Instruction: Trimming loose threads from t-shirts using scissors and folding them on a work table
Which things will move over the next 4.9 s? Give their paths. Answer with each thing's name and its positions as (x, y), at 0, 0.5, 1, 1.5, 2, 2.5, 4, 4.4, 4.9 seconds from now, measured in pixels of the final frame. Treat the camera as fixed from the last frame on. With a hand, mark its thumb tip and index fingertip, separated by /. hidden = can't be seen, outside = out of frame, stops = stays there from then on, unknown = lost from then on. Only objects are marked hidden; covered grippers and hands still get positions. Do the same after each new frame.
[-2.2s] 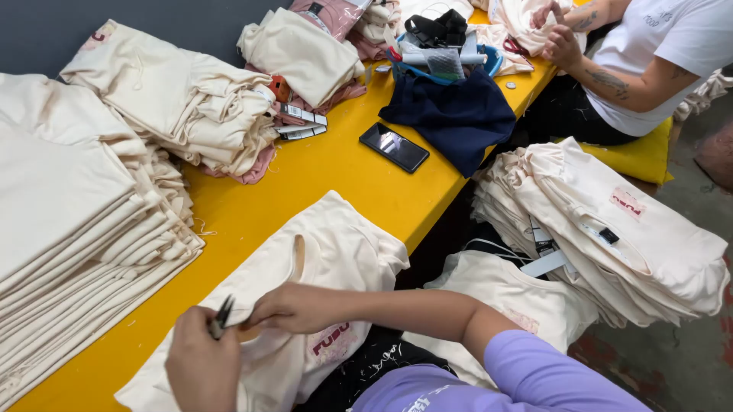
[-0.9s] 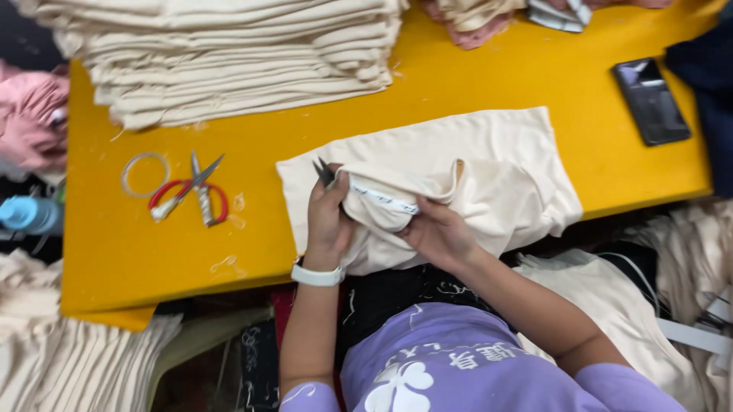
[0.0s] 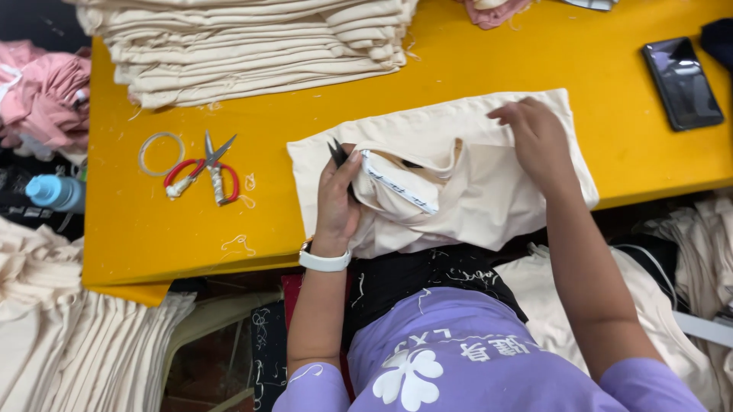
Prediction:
cream FUBU t-shirt: (441, 174) (442, 182) (442, 179) (479, 189) (430, 167) (434, 169) (430, 154) (425, 163) (439, 153)
black thread snips: (339, 156) (310, 202) (283, 168) (266, 147) (253, 132) (243, 143) stops
left hand: (361, 155)/(360, 151) (351, 191)/(338, 188) (330, 204)/(323, 182) (293, 213)/(283, 88) (250, 137)/(242, 129) (453, 62)/(426, 67) (425, 116)/(437, 116) (539, 132)/(525, 97) (442, 105)/(456, 99)
right hand: (504, 110)/(488, 116) (536, 210)/(518, 168) (604, 158)/(598, 162) outside/(724, 244) (627, 81)/(614, 113) (628, 52)/(624, 54) (515, 152)/(524, 99) (592, 74)/(608, 70) (648, 77)/(600, 36)

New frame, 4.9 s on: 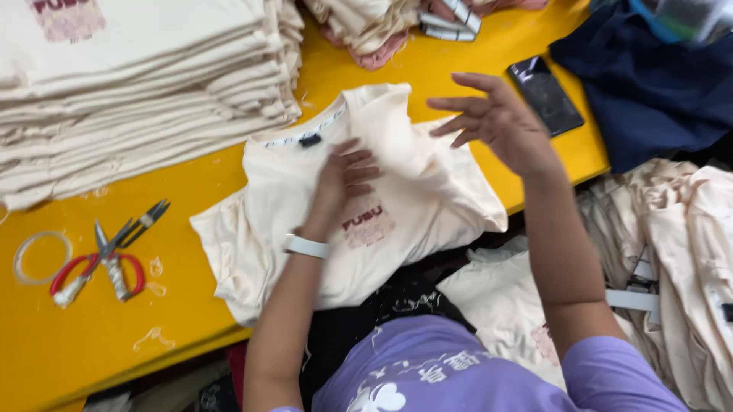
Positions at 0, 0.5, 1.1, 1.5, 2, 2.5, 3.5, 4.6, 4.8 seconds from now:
cream FUBU t-shirt: (349, 200) (351, 203) (340, 209) (342, 208) (340, 219) (341, 216) (343, 227) (330, 226) (331, 226)
red-handled scissors: (103, 260) (103, 260) (103, 260) (103, 260) (103, 260) (103, 260) (103, 260) (103, 260) (99, 284)
left hand: (344, 152)/(358, 141) (320, 215)/(306, 183) (373, 247)/(362, 229) (370, 223)/(363, 221) (368, 242)/(368, 224) (311, 233)/(310, 194) (343, 247)/(331, 236) (140, 291)/(85, 300) (131, 283)/(103, 303)
right hand: (499, 117)/(457, 81) (402, 177)/(387, 156) (402, 244)/(388, 233) (390, 242)/(390, 233) (474, 221)/(464, 198) (489, 190)/(471, 180) (502, 196)/(477, 232) (386, 225)/(398, 174) (390, 222)/(421, 201)

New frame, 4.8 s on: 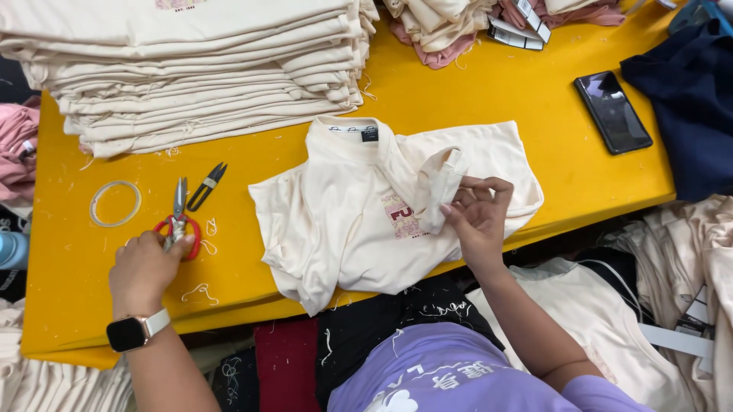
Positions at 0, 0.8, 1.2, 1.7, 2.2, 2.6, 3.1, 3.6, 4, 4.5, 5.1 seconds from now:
red-handled scissors: (178, 222) (177, 220) (173, 215) (371, 218) (441, 227) (444, 228) (442, 230) (440, 226) (433, 229) (423, 230) (407, 230)
left hand: (190, 235)/(162, 251) (170, 237)/(160, 246) (183, 225)/(163, 235) (364, 247)/(356, 213) (432, 261)/(428, 238) (437, 258)/(432, 239) (433, 263)/(431, 246) (432, 261)/(430, 244) (430, 262)/(428, 241) (420, 263)/(420, 238) (441, 250)/(424, 231)
right hand: (445, 207)/(479, 191) (455, 211)/(463, 183) (447, 219)/(456, 190) (459, 207)/(473, 179) (462, 212)/(484, 179) (460, 217)/(483, 181) (453, 218)/(476, 182) (448, 223)/(468, 186) (443, 227)/(467, 184) (440, 233)/(467, 182) (448, 223)/(458, 191)

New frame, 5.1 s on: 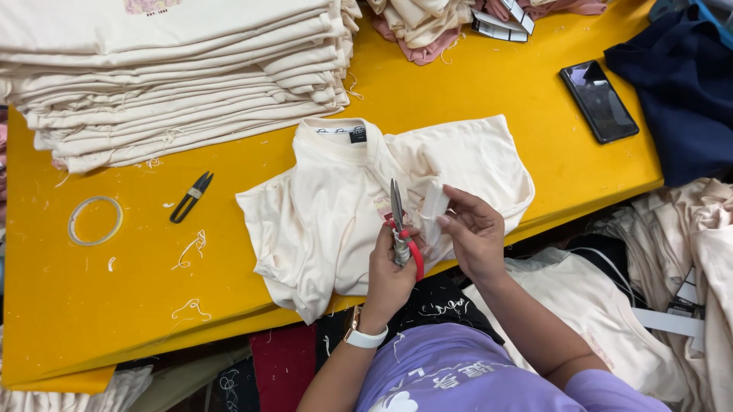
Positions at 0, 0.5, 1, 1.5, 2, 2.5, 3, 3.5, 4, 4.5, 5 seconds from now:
red-handled scissors: (400, 232) (406, 251) (418, 250) (422, 249) (423, 248) (421, 246) (425, 244) (425, 243) (424, 247) (428, 243) (392, 227)
left hand: (435, 248)/(417, 230) (411, 273)/(404, 256) (414, 278)/(411, 265) (415, 280)/(416, 265) (416, 278)/(415, 262) (416, 277)/(417, 261) (421, 276)/(418, 263) (422, 273)/(423, 255) (421, 280)/(420, 265) (424, 278)/(425, 261) (412, 246)/(403, 216)
right hand: (440, 221)/(449, 187) (444, 219)/(455, 178) (441, 222)/(458, 175) (444, 223)/(461, 178) (449, 214)/(454, 192) (442, 219)/(453, 181) (444, 219)/(458, 175) (439, 226)/(454, 179) (442, 223)/(453, 183) (442, 226)/(453, 183) (446, 228)/(461, 170)

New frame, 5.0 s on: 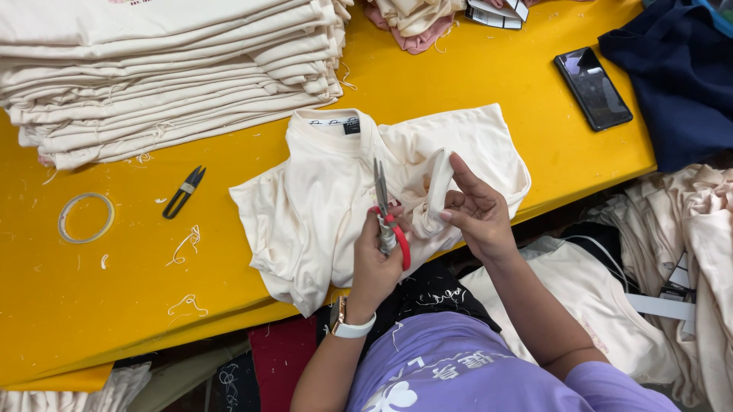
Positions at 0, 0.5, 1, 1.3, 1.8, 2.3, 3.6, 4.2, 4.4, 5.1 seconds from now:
red-handled scissors: (387, 217) (395, 214) (401, 199) (405, 193) (386, 188) (415, 199) (411, 197) (386, 196) (411, 196) (391, 196)
left hand: (408, 235)/(398, 206) (418, 223)/(410, 203) (431, 212)/(418, 197) (437, 209)/(425, 192) (414, 202)/(405, 184) (428, 221)/(418, 200) (421, 213)/(413, 197) stops
right hand: (441, 216)/(455, 158) (439, 209)/(455, 155) (442, 212)/(446, 159) (441, 214)/(448, 162) (442, 216)/(444, 162) (436, 218)/(437, 162) (428, 217)/(431, 186) stops

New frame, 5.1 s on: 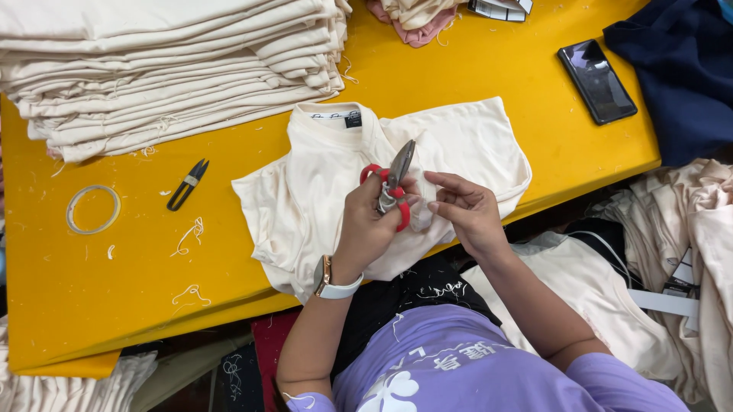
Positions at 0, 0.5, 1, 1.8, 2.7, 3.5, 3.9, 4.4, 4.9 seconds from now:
cream FUBU t-shirt: (374, 192) (374, 194) (375, 194) (376, 194) (374, 192) (417, 196) (382, 181) (402, 174) (404, 180)
red-handled scissors: (392, 188) (402, 192) (415, 193) (396, 194) (352, 211) (171, 232) stops
left hand: (423, 202)/(411, 192) (421, 211)/(408, 192) (418, 211)/(409, 202) (415, 208)/(404, 191) (341, 236)/(347, 213) (249, 176)/(254, 165) (197, 164)/(181, 167) (238, 147)/(213, 113) (339, 134)/(331, 106)
right hand: (429, 208)/(432, 177) (429, 211)/(429, 181) (424, 210)/(425, 177) (426, 205)/(427, 171) (430, 198)/(430, 162) (550, 121)/(546, 109) (375, 111)/(387, 42) (301, 197)/(309, 128) (442, 98)/(442, 86)

